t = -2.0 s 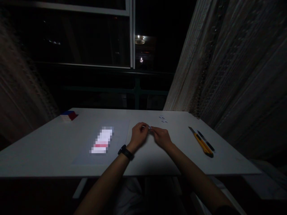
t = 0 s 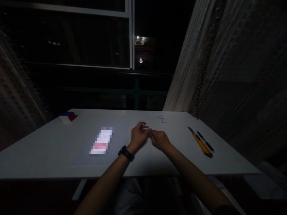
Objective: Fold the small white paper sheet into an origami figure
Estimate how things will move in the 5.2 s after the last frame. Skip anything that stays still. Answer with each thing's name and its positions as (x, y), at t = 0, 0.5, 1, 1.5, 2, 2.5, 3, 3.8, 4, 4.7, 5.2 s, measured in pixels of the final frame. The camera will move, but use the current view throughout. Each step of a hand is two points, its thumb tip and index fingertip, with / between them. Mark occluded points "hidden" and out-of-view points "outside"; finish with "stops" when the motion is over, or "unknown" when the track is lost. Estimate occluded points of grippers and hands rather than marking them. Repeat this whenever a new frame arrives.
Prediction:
small white folded paper: (148, 129) (149, 130) (149, 131) (151, 129) (150, 135) (149, 134) (148, 134) (149, 133) (150, 133) (151, 134) (153, 133)
left hand: (150, 130)/(148, 124) (148, 128)/(149, 128) (148, 127)/(149, 128) (151, 128)/(152, 124) (153, 131)/(152, 127) (151, 129)/(150, 128) (151, 129)/(150, 129) (150, 127)/(150, 129) (151, 128)/(150, 130) (151, 130)/(150, 132) (153, 133)/(152, 135)
right hand: (151, 135)/(149, 134) (149, 135)/(149, 133) (150, 133)/(150, 136) (152, 131)/(152, 134) (153, 132)/(152, 135) (153, 131)/(153, 136) (152, 131)/(152, 137) (154, 127)/(154, 134) (155, 126)/(154, 133) (153, 126)/(153, 129) (154, 127)/(154, 129)

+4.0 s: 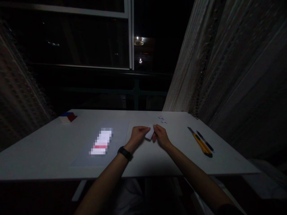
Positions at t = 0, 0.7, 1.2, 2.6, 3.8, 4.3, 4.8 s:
small white folded paper: (150, 133) (150, 134) (153, 133) (156, 137) stops
left hand: (151, 128)/(150, 130) (151, 130)/(150, 132) (153, 133)/(151, 135) (157, 136)/(153, 139) (159, 140)/(155, 143) (159, 138)/(156, 139) (158, 137)/(156, 138)
right hand: (154, 126)/(154, 133) (153, 127)/(152, 129) (154, 127)/(154, 129) (154, 129)/(155, 130) (154, 129)/(155, 130) (155, 130)/(155, 129) (154, 129)/(153, 127)

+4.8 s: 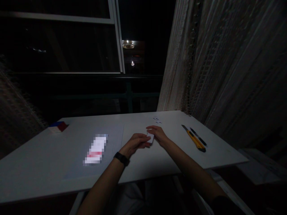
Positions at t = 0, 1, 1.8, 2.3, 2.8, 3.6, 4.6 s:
small white folded paper: (150, 138) (147, 134) (148, 133) (148, 136) (143, 129) (144, 131) (144, 132)
left hand: (151, 138)/(149, 139) (151, 136)/(150, 139) (148, 132)/(152, 137) (149, 135)/(148, 143) unknown
right hand: (148, 131)/(146, 129) (147, 131)/(149, 128) (148, 129)/(149, 130) (147, 130)/(149, 131) (147, 126)/(146, 132) (142, 136)/(145, 130) (148, 126)/(146, 131)

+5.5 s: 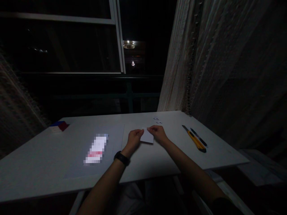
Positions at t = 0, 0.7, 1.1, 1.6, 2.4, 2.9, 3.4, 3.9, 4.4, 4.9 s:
small white folded paper: (147, 136) (147, 137) (147, 137) (146, 135) (148, 135) (148, 136) (144, 134) (146, 133) (146, 129) (144, 130)
left hand: (145, 130)/(144, 136) (144, 131)/(143, 136) (143, 130)/(142, 136) (144, 130)/(143, 134) (145, 130)/(144, 134) (144, 131)/(144, 135) (140, 128)/(141, 131) (142, 130)/(142, 127) (141, 128)/(142, 130) (137, 125)/(141, 131)
right hand: (147, 129)/(148, 131) (145, 132)/(148, 135) (146, 132)/(151, 135) (147, 128)/(151, 133) (149, 128)/(150, 131) (148, 128)/(151, 131) (147, 134)/(148, 128) (149, 132)/(148, 127) (147, 131)/(149, 124) (148, 133)/(150, 125)

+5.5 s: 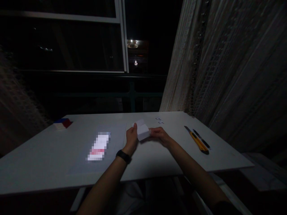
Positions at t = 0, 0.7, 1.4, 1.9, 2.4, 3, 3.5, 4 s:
small white folded paper: (142, 130) (143, 132) (149, 134) (148, 137) (149, 135) (149, 136) (152, 137) (153, 140)
left hand: (137, 124)/(140, 131) (139, 124)/(140, 130) (148, 133)/(147, 131) (147, 134)/(147, 129) (147, 135)/(148, 130) unknown
right hand: (151, 132)/(148, 134) (148, 138)/(148, 136) (151, 128)/(152, 129) (154, 133)/(151, 130) (156, 130)/(155, 128) (148, 137)/(147, 133) (153, 134)/(152, 135) (154, 138)/(150, 136)

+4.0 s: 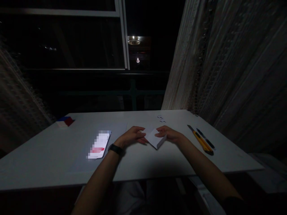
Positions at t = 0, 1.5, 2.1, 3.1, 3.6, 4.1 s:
small white folded paper: (155, 139) (148, 129) (147, 132) (150, 139) (150, 144) (151, 139)
left hand: (147, 135)/(149, 133) (145, 122)/(143, 125) (147, 126)/(144, 126) (152, 133)/(149, 135) (154, 138)/(151, 138) (152, 132)/(151, 130)
right hand: (156, 136)/(152, 135) (150, 130)/(148, 127) (149, 133)/(148, 131) (156, 126)/(153, 123) (156, 133)/(156, 133) (153, 127)/(156, 127)

